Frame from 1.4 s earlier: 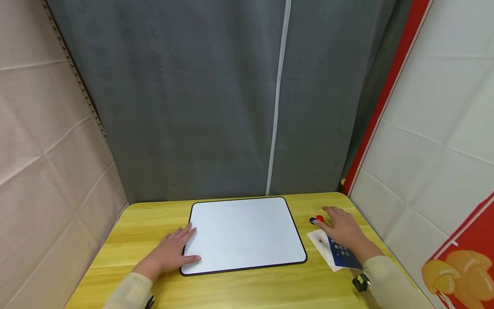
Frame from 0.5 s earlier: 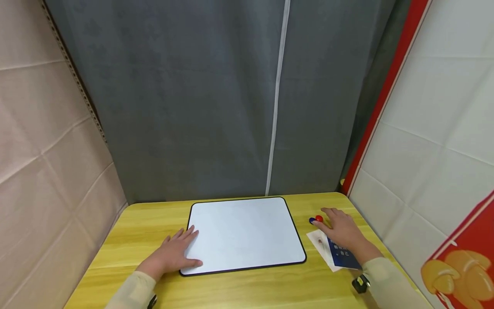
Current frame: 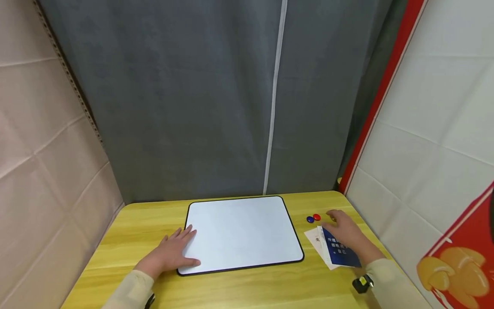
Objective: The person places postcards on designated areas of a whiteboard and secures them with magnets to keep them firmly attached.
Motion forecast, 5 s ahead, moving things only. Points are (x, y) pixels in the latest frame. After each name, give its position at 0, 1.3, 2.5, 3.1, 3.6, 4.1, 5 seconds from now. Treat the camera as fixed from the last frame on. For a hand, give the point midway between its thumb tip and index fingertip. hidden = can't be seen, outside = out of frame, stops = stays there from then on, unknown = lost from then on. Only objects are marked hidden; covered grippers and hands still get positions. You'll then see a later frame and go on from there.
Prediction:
dark blue postcard with white text: (340, 248) (340, 247) (341, 246) (341, 246) (340, 246) (337, 246) (329, 244)
right hand: (326, 221) (334, 236) (333, 235) (333, 234) (332, 231) (330, 230) (322, 227)

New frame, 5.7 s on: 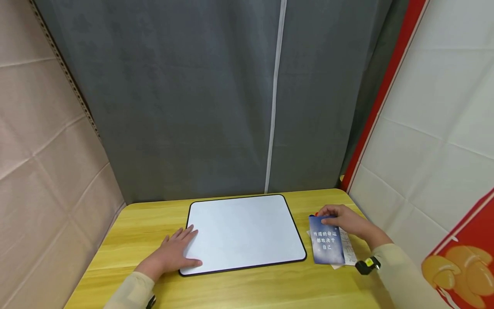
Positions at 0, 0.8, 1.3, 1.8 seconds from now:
dark blue postcard with white text: (326, 239) (311, 233) (299, 229) (288, 223)
right hand: (320, 222) (309, 213) (297, 209) (286, 204)

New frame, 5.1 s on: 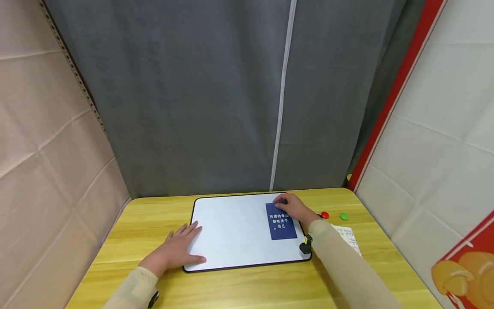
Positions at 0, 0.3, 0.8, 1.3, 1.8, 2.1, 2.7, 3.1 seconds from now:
right hand: (275, 205) (275, 206) (274, 208) (274, 209) (275, 209) (275, 210) (276, 207) (285, 202)

